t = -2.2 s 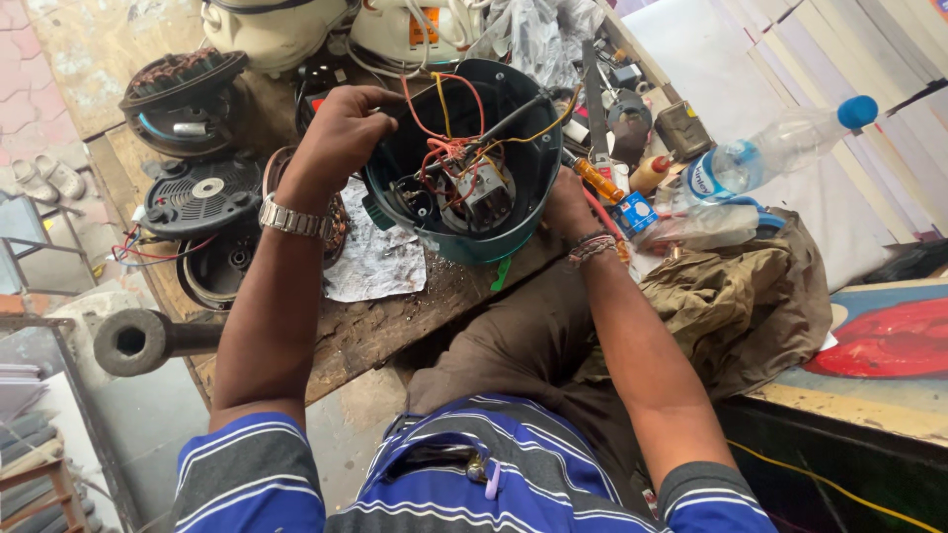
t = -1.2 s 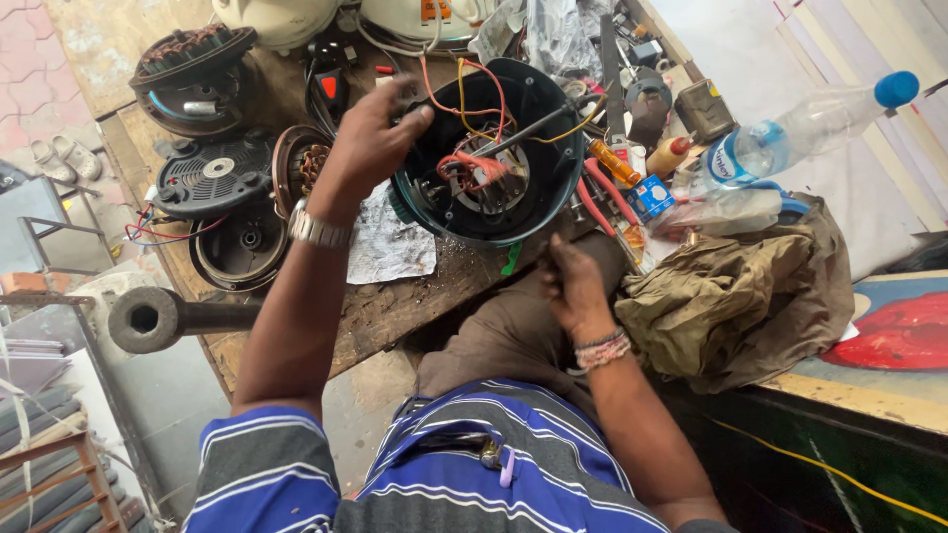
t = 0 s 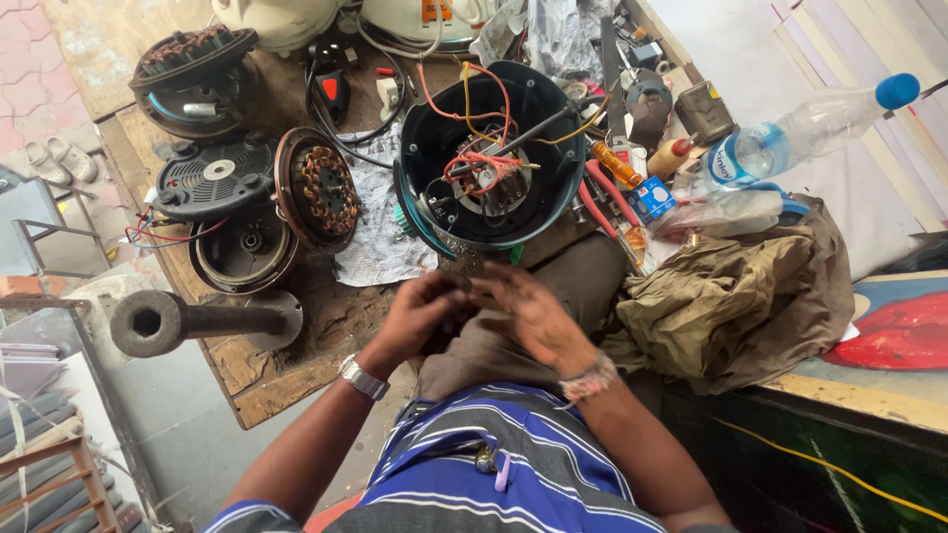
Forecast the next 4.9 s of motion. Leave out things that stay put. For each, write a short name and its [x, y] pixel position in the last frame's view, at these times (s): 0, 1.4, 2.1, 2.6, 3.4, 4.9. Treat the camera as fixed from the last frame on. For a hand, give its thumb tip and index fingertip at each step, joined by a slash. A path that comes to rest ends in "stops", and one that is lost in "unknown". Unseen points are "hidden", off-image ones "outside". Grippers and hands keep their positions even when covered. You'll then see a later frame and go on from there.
teal mixer grinder housing with motor and wires: [490, 158] [513, 130] stops
left hand: [463, 296]/[469, 290] [451, 204]/[451, 188] [455, 205]/[456, 190] [405, 162]/[411, 159] [453, 137]/[449, 132] [455, 146]/[448, 127]
right hand: [501, 286]/[484, 270] [571, 194]/[569, 180] [580, 196]/[570, 177] [580, 195]/[567, 179] [571, 199]/[571, 182] [577, 202]/[575, 180]

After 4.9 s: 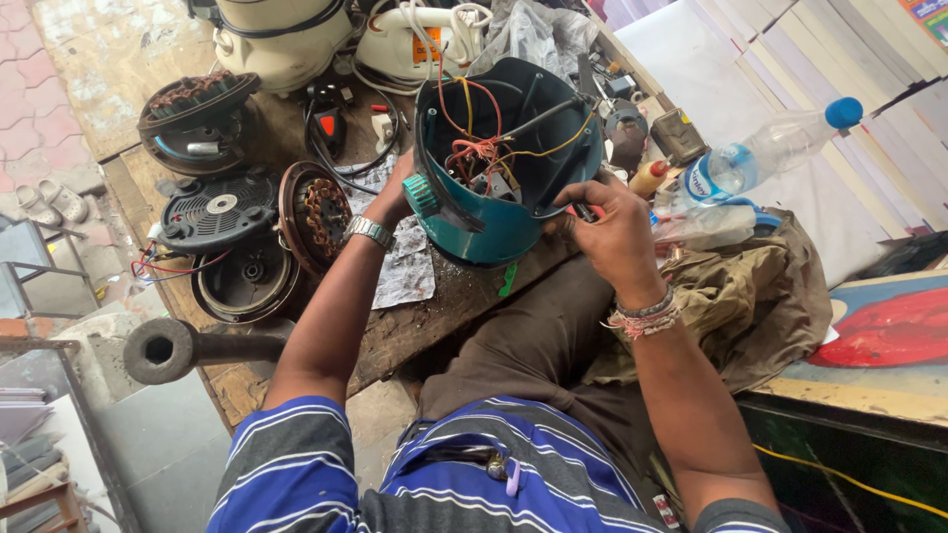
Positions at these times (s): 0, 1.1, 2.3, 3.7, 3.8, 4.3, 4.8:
teal mixer grinder housing with motor and wires: [504, 160] [488, 162] [479, 185] [487, 177] [485, 177] [480, 178] [476, 181]
left hand: [446, 175]/[438, 158] [386, 181]/[411, 140] [415, 187]/[411, 157] [399, 193]/[424, 163] [398, 189]/[424, 164] [393, 194]/[413, 171] [391, 189]/[412, 181]
right hand: [563, 221]/[559, 199] [541, 237]/[542, 214] [512, 266]/[524, 240] [580, 194]/[552, 171] [581, 190]/[553, 171] [578, 185]/[542, 177] [570, 182]/[537, 170]

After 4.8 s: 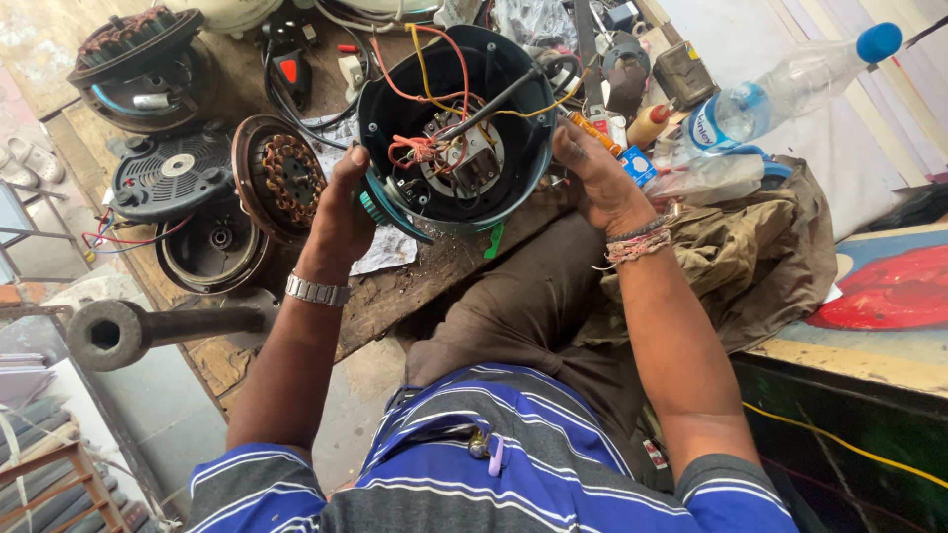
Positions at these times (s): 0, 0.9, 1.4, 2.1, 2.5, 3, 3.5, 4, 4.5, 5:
teal mixer grinder housing with motor and wires: [456, 132] [458, 132] [459, 134] [468, 154] [509, 220] [511, 221] [473, 159] [462, 138] [462, 143] [462, 133]
left hand: [359, 147]/[385, 135] [366, 159]/[398, 128] [366, 160]/[402, 130] [366, 196]/[404, 146] [423, 287]/[410, 178] [435, 293]/[416, 182] [374, 205]/[408, 145] [373, 151]/[384, 102] [378, 125]/[375, 84] [382, 128]/[376, 58]
right hand: [563, 130]/[527, 115] [552, 141]/[528, 115] [557, 140]/[545, 131] [565, 174]/[533, 143] [601, 253]/[570, 203] [608, 259]/[570, 205] [567, 176]/[533, 159] [552, 140]/[543, 122] [543, 133]/[530, 101] [554, 111]/[530, 93]

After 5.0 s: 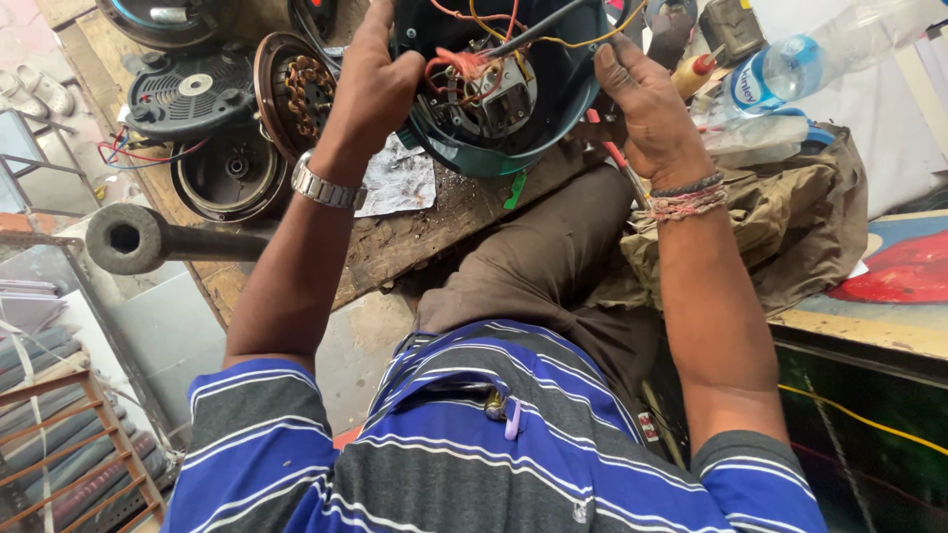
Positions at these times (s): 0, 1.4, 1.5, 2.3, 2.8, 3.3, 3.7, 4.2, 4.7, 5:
teal mixer grinder housing with motor and wires: [499, 71] [488, 72] [489, 72] [491, 74] [492, 73] [491, 71] [487, 68] [493, 67] [488, 63] [484, 58]
left hand: [414, 59]/outside [369, 67]/[360, 8] [377, 82]/[358, 25] [399, 123]/[393, 102] [393, 93]/[396, 98] [401, 103]/[394, 97] [402, 77]/[409, 69] [397, 65]/[391, 19] [388, 51]/[393, 5] [382, 46]/outside
right hand: [604, 51]/[578, 32] [596, 82]/[587, 50] [591, 91]/[590, 50] [587, 95]/[585, 43] [589, 91]/[588, 44] [585, 92]/[583, 49] [588, 90]/[574, 62] [598, 84]/[576, 69] [563, 133]/[556, 121] [561, 128]/[561, 116]

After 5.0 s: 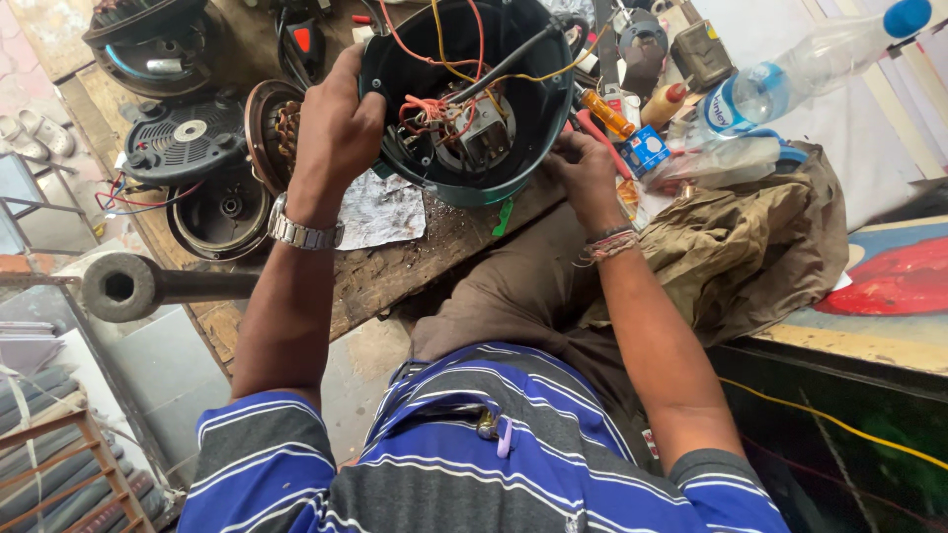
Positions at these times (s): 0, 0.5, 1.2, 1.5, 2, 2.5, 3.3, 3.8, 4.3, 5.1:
left hand: [367, 92]/[371, 43] [371, 96]/[371, 45] [368, 97]/[371, 49] [366, 94]/[373, 45] [357, 97]/[363, 49] [375, 107]/[371, 52] [352, 96]/[357, 50] [358, 100]/[356, 47] [372, 133]/[352, 77] [396, 128]/[364, 56]
right hand: [543, 157]/[543, 145] [530, 154]/[532, 141] [526, 148]/[532, 135] [529, 151]/[532, 134] [525, 156]/[527, 139] [532, 154]/[530, 142] [535, 156]/[536, 139] [547, 151]/[545, 119] [543, 159]/[535, 138] [570, 94]/[553, 72]

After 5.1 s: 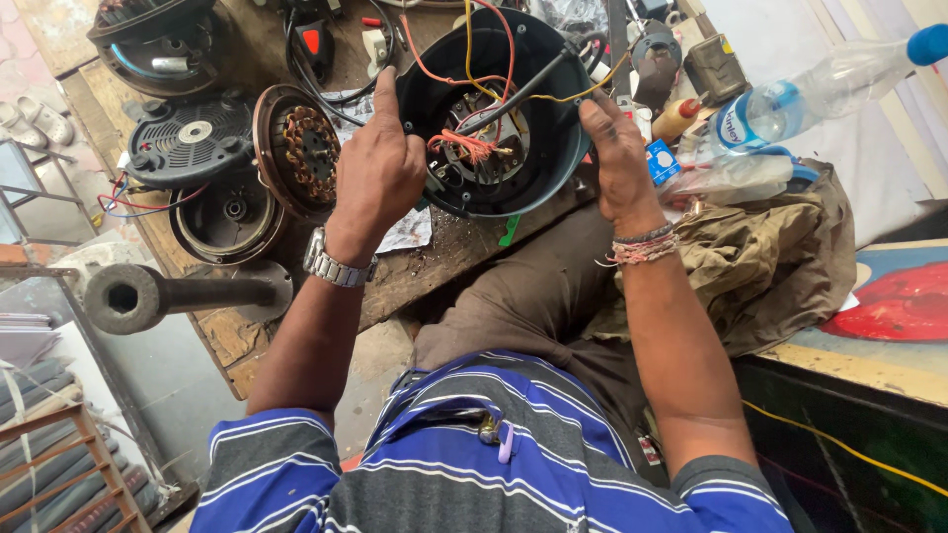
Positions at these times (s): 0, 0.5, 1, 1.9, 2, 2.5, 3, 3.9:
left hand: [408, 135]/[378, 61] [404, 139]/[382, 65] [398, 141]/[374, 71] [390, 147]/[374, 79] [389, 148]/[373, 81] [392, 143]/[370, 73] stops
right hand: [586, 106]/[568, 82] [588, 114]/[566, 86] [595, 102]/[590, 88] [582, 95]/[589, 60] [594, 89]/[600, 62] [479, 181]/[523, 117] [465, 166]/[501, 125] [488, 173]/[510, 122]

